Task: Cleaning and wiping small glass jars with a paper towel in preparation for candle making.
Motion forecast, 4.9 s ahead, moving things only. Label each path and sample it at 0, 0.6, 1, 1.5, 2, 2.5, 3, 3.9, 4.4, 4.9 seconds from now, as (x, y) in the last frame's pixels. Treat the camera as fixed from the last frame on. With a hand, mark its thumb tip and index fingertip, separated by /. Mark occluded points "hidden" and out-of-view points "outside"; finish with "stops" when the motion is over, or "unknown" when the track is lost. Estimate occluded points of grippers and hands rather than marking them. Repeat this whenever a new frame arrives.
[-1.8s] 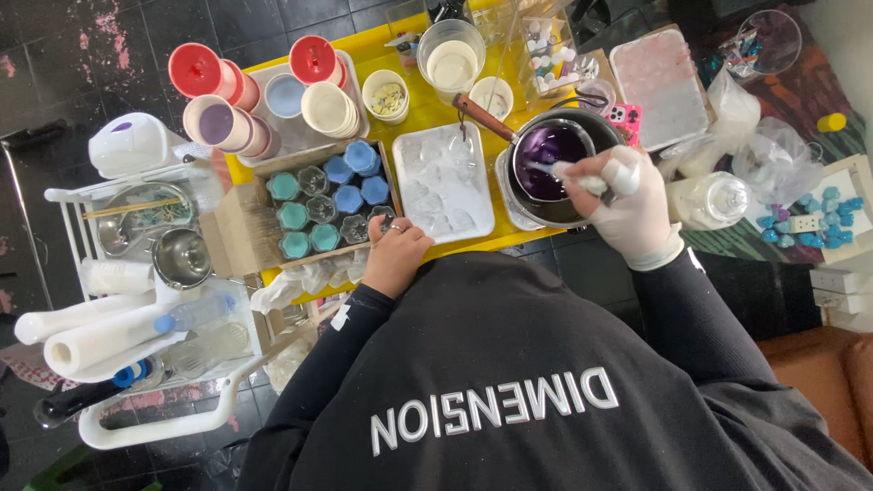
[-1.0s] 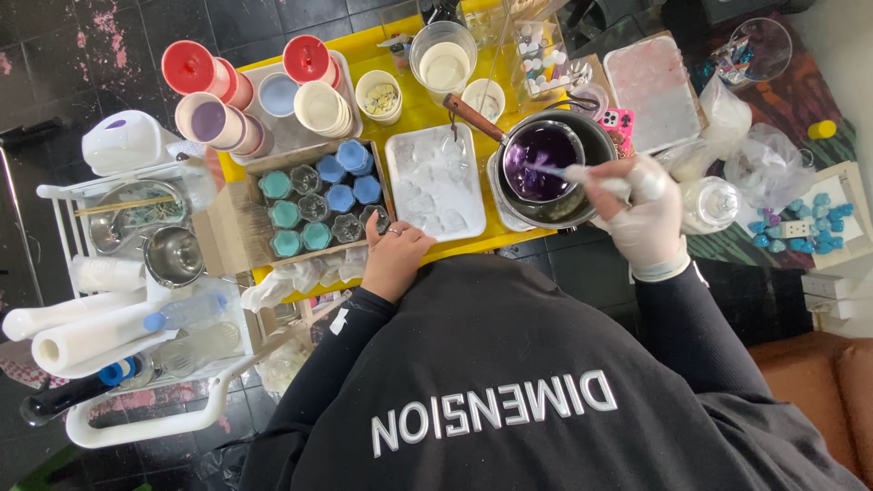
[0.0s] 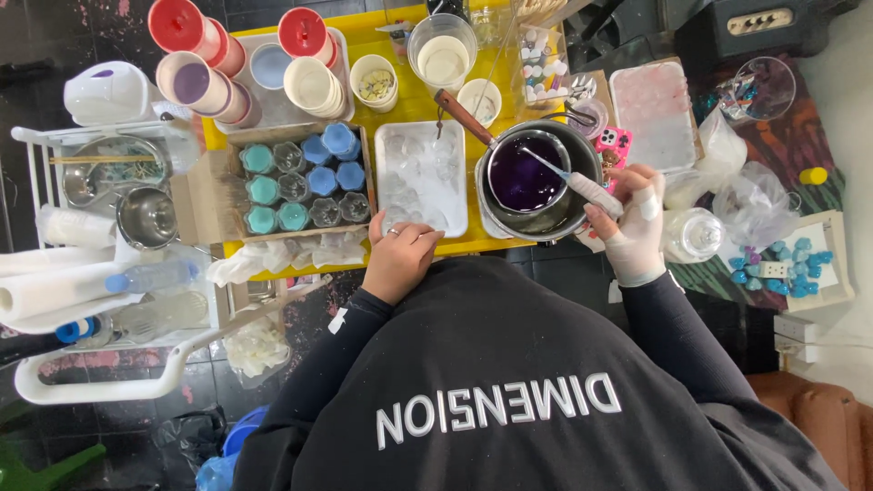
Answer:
small spatula with white wrapped handle: (573, 180) (604, 152) stops
thick paper towel roll: (57, 291) (57, 291) (42, 279) (17, 288) (140, 218) (289, 206) (366, 234) (612, 208) (601, 194) (434, 170)
clear packet of yellow sticker sheets: hidden hidden hidden hidden (448, 147) (448, 147) (448, 147) (463, 126) (399, 127) (162, 222)
left hand: (433, 242)/(439, 235) (238, 262)/(240, 254) (2, 285)/outside outside outside (111, 239)/(113, 198) (201, 303)/(171, 217) (448, 151)/(426, 100) (368, 132)/(375, 126) (155, 252)/(155, 251)
right hand: (587, 209)/(610, 176) (386, 232)/(391, 238) (221, 289)/(218, 283) (214, 259)/(215, 254) (237, 228)/(255, 188) (303, 233)/(332, 181) (371, 254)/(403, 180) (677, 246)/(667, 162) (666, 254)/(598, 161) (432, 198)/(424, 154)

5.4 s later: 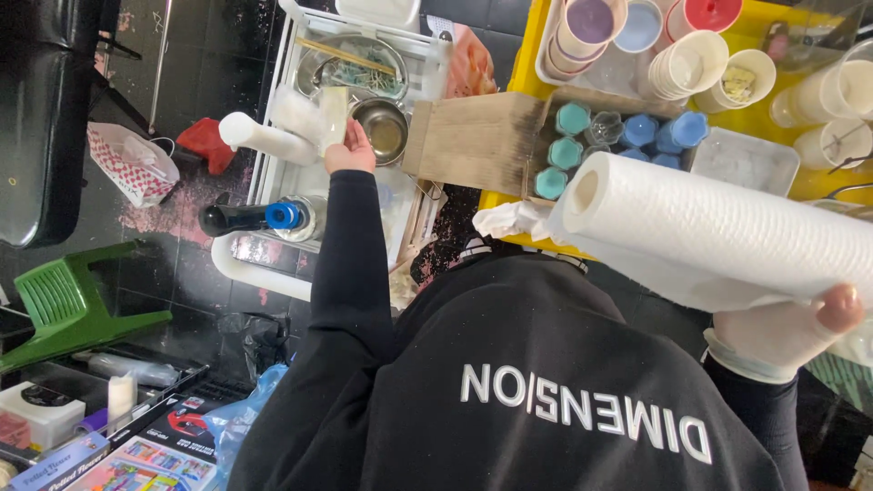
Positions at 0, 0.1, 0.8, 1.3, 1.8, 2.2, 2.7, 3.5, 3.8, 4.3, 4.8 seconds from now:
thick paper towel roll: (723, 229) (725, 230) (683, 233) (740, 224) (671, 196) (683, 197) (686, 198) (703, 219) (665, 222) (608, 228) (420, 221)
paper towel sheet: hidden hidden hidden hidden (807, 211) (871, 224) (796, 250) (783, 288) (716, 278) (633, 246) (626, 263)
left hand: (336, 136)/(338, 121) (333, 129)/(335, 117) (361, 103)/(347, 85) (668, 297)/(707, 173) (630, 184)/(661, 160) (633, 220)/(679, 174) (673, 215)/(676, 146) (691, 255)/(700, 168) (657, 255)/(661, 174) (605, 250)/(608, 175) (358, 229)/(372, 155)
right hand: (841, 292)/(808, 223) (834, 293)/(801, 225) (793, 267)/(769, 228) (749, 265)/(772, 182) outside/(862, 157) outside outside (751, 258)/(782, 118) (676, 238)/(695, 186) (606, 264)/(669, 246) (697, 275)/(691, 267)

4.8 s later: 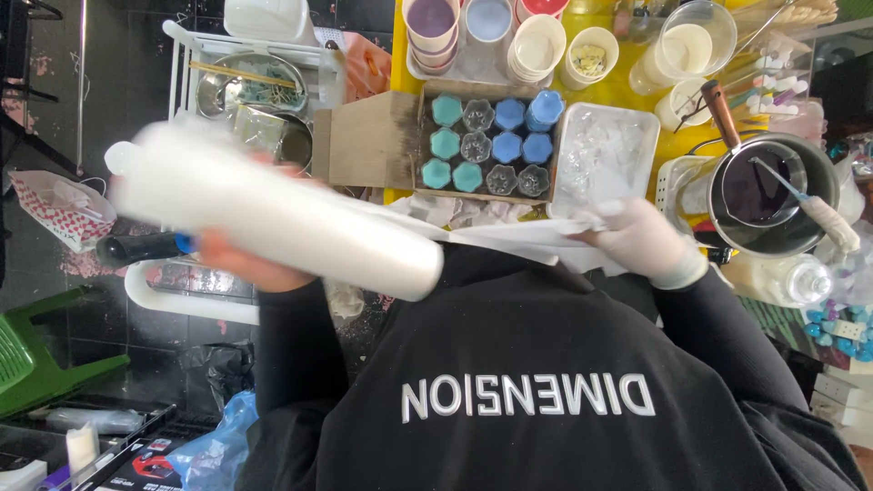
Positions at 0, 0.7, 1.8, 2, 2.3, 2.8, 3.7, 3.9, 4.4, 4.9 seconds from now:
thick paper towel roll: (280, 211) (100, 201) (208, 204) (218, 209) (210, 202) stops
paper towel sheet: (511, 236) (519, 245) (465, 231) (465, 232) (468, 228) (499, 233) (492, 229) (500, 237) (543, 233) (654, 210)
left hand: (210, 224)/(233, 153) (86, 216)/outside (197, 210)/(141, 185) (211, 218)/(154, 199) (214, 178)/(150, 148) (277, 149)/(237, 121) (260, 181)/(264, 184) (260, 178)/(261, 175) (497, 248)/(518, 164) (613, 215)/(611, 201)
right hand: (572, 240)/(568, 232) (525, 223)/(524, 226) (470, 212)/(473, 216) (469, 214)/(473, 216) (471, 213)/(475, 214) (510, 219)/(513, 216) (501, 212)/(505, 216) (511, 219)/(511, 220) (563, 249)/(564, 242) (686, 265)/(677, 253)

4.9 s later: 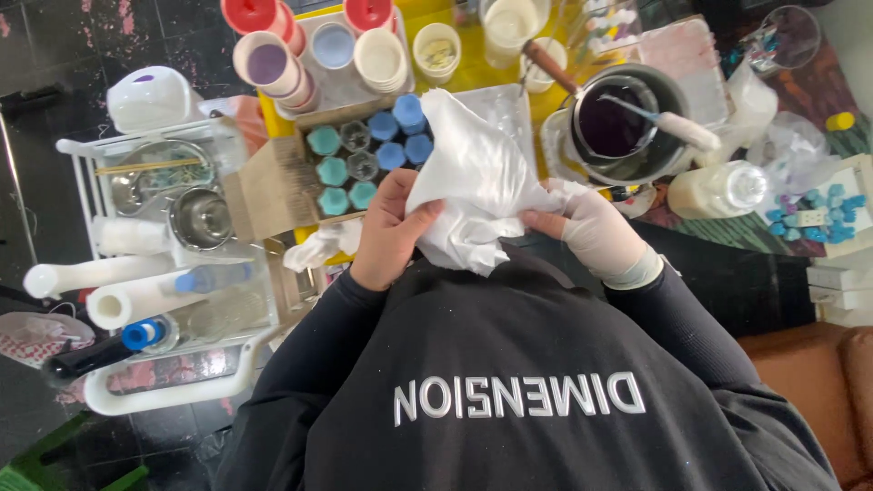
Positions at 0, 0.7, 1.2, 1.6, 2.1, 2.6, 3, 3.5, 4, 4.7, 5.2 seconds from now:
paper towel sheet: (473, 184) (545, 155) (519, 180) (527, 172) (501, 147) (512, 166) (514, 180) (523, 156) (502, 171) (507, 166) (501, 158)
left hand: (438, 203)/(432, 191) (528, 234)/(520, 207) (465, 199)/(452, 135) (483, 213)/(458, 117) (427, 182)/(422, 143) (376, 176)/(360, 113) (396, 169)/(400, 187) (436, 157)/(406, 113) (497, 167)/(520, 140) (502, 172)/(523, 135) (485, 177)/(485, 141)
right hand: (524, 226)/(515, 216) (576, 200)/(554, 177) (576, 224)/(560, 200) (596, 231)/(564, 166) (582, 168)/(572, 146) (621, 168)/(610, 151) (634, 167)/(616, 173) (663, 188)/(628, 178) (545, 264)/(529, 128) (529, 179)/(525, 145) (561, 145)/(571, 129)

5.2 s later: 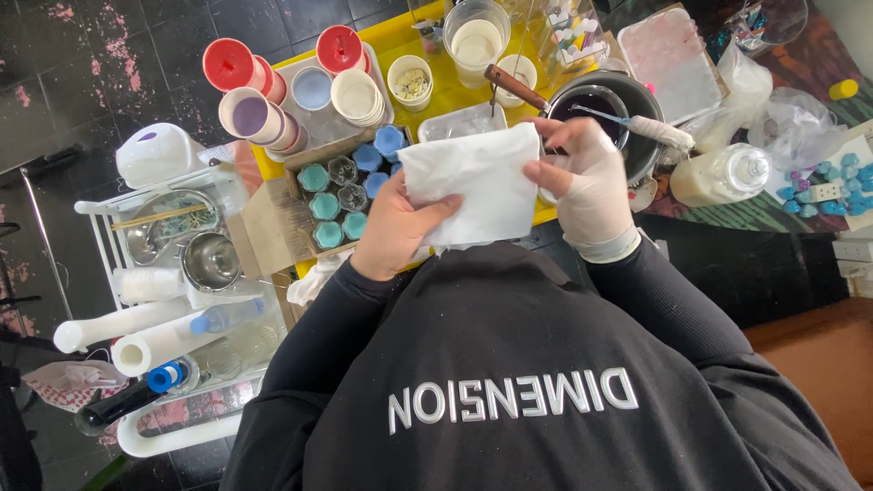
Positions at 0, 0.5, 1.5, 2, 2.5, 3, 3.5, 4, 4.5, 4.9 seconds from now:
paper towel sheet: (472, 184) (478, 237) (539, 225) (514, 184) (488, 232) (492, 236) (501, 190) (475, 201) (495, 214) (478, 199)
small clear glass jar: hidden hidden hidden (460, 189) (457, 195) (455, 201) (452, 206) (442, 208) (448, 212) (453, 205)
left hand: (460, 203)/(457, 168) (435, 240)/(445, 246) (432, 130)/(433, 130) (477, 201)/(466, 193) (488, 219)/(462, 200) (498, 240)/(486, 200) (476, 231)/(440, 165) (482, 237)/(443, 173) (471, 218)/(464, 193) (462, 210)/(459, 187)
right hand: (526, 167)/(536, 149) (529, 274)/(501, 255) (544, 228)/(536, 220) (526, 186)/(511, 168) (498, 206)/(473, 220) (501, 211)/(477, 213) (524, 196)/(516, 178) (489, 230)/(469, 215) (496, 221)/(483, 210) (499, 214)/(482, 205)

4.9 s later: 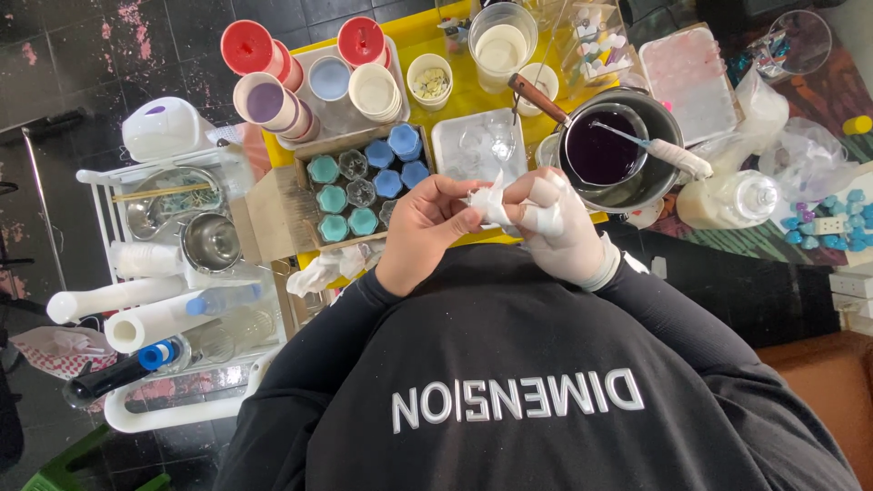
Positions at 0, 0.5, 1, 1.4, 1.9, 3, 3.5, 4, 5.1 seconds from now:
paper towel sheet: (492, 205) (494, 204) (496, 221) (509, 184) (486, 220) (587, 246) (583, 243) (586, 242) (504, 212)
small clear glass jar: hidden hidden hidden hidden hidden (474, 139) (474, 139) (473, 130) (481, 214)
left hand: (475, 215)/(474, 191) (483, 226)/(478, 196) (480, 232)/(474, 206) (472, 227)/(479, 196) (491, 239)/(484, 232) (446, 149)/(443, 147) (467, 146)/(452, 140) (484, 157)/(484, 162) (503, 229)/(508, 199)
right hand: (511, 222)/(496, 212) (516, 216)/(499, 200) (499, 227)/(491, 221) (535, 210)/(518, 205) (500, 237)/(480, 211) (593, 258)/(592, 234) (590, 255)/(584, 231) (594, 252)/(591, 229) (518, 224)/(492, 209)

